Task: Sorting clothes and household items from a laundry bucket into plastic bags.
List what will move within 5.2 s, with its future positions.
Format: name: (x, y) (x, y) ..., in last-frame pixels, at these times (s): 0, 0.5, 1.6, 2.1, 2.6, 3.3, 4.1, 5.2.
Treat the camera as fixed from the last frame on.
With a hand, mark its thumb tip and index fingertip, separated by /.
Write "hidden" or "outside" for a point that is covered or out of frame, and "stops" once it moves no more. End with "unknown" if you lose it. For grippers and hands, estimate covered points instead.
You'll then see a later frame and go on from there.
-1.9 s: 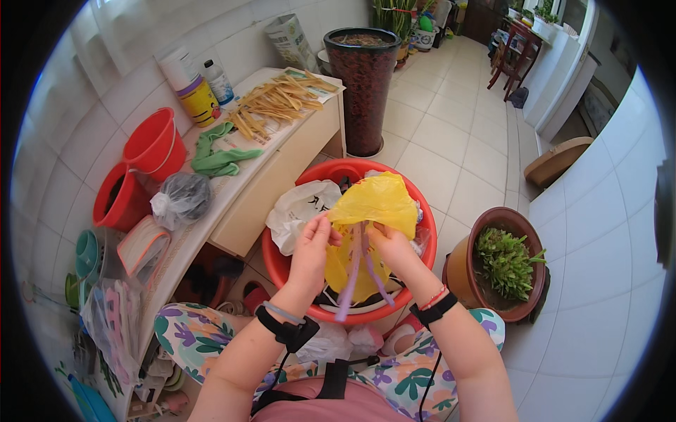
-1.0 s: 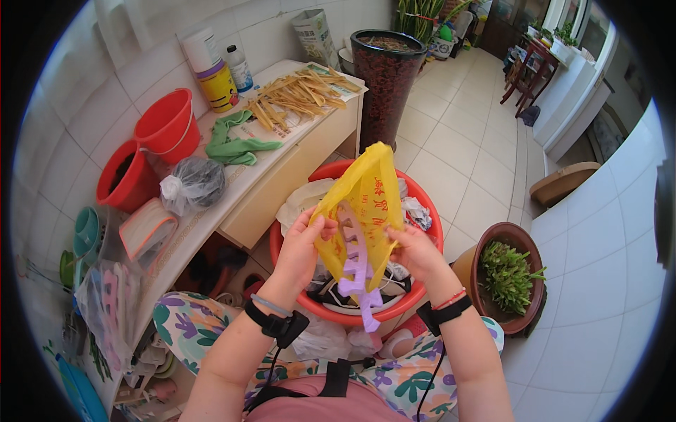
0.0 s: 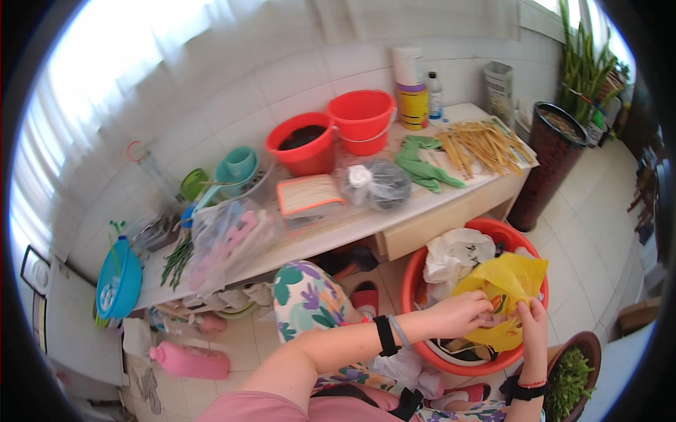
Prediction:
yellow plastic bag: (502, 293) (479, 312) (477, 309) (486, 310) (500, 303) stops
purple foam edge strips: (496, 316) (463, 324) (451, 322) hidden hidden hidden hidden hidden
translucent white bag with red lettering: (230, 241) (230, 241) (357, 229) (441, 290) (463, 319) (455, 324) (461, 323) (453, 305)
bunch of pink, blue and white foam strips: (230, 238) (230, 238) (352, 237) (442, 268) (472, 310) (462, 319) (463, 324) (462, 316)
left hand: (480, 323)/(488, 312) (272, 228)/(251, 202) (284, 162)/(289, 149) (430, 294)/(446, 288) (457, 336)/(474, 325) (465, 306)/(461, 299) (466, 283)/(465, 298) (396, 232)/(400, 248)
right hand: (521, 303)/(518, 303) (516, 308)/(513, 307) (502, 310)/(501, 308) (510, 303)/(521, 289) (486, 315)/(495, 297) (489, 318)/(494, 304) (496, 310)/(503, 305) (544, 291)/(530, 295)

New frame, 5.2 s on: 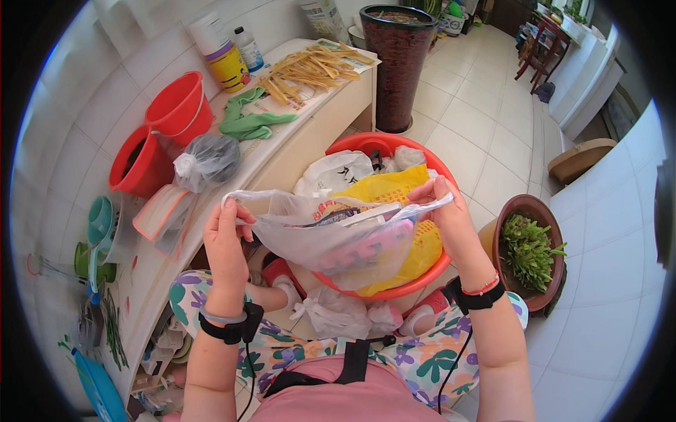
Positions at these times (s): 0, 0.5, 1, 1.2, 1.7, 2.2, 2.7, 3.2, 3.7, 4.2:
yellow plastic bag: (399, 216) (399, 216) (399, 216) (399, 216) (399, 216) (399, 216) (409, 234) (456, 177) (390, 213) (381, 223)
purple foam edge strips: hidden hidden hidden hidden hidden hidden (395, 239) (451, 213) (373, 238) (346, 252)
translucent white bag with red lettering: (338, 241) (329, 240) (340, 254) (339, 255) (315, 238) (377, 213) (449, 178) (542, 114) (502, 160) (486, 202)
bunch of pink, blue and white foam strips: (359, 245) (357, 234) (361, 239) (357, 242) (333, 232) (217, 184) (254, 154) (264, 172) (272, 173) (259, 175)
left hand: (228, 200)/(242, 213) (348, 245)/(345, 212) (358, 262)/(356, 224) (361, 256)/(354, 222) (339, 250)/(336, 219) (178, 175)/(173, 151) (164, 152)/(170, 144) (204, 151)/(211, 148) (218, 149)/(223, 147) (222, 151)/(222, 146)
right hand: (436, 180)/(422, 191) (399, 221)/(381, 220) (395, 229)/(376, 216) (393, 236)/(371, 214) (361, 274)/(354, 230) (422, 208)/(415, 199) (518, 135)/(511, 129) (587, 116)/(585, 113) (532, 160)/(532, 159) (352, 269)/(365, 235)

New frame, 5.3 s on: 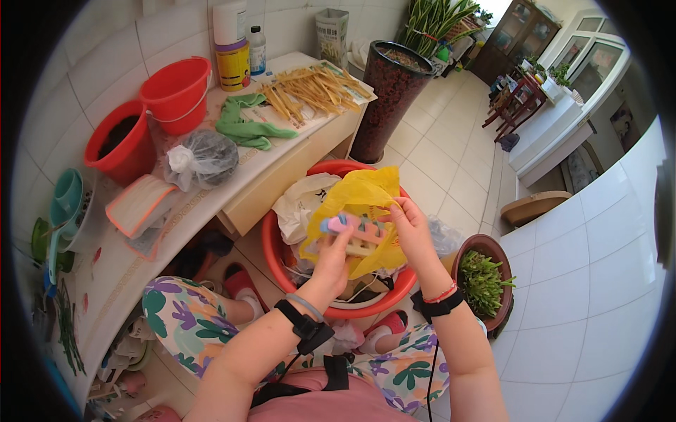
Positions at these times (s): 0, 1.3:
yellow plastic bag: (357, 216) (382, 234)
bunch of pink, blue and white foam strips: (354, 232) (383, 245)
left hand: (341, 222)/(337, 218) (318, 275)/(300, 250)
right hand: (392, 205)/(385, 202) (416, 204)/(403, 203)

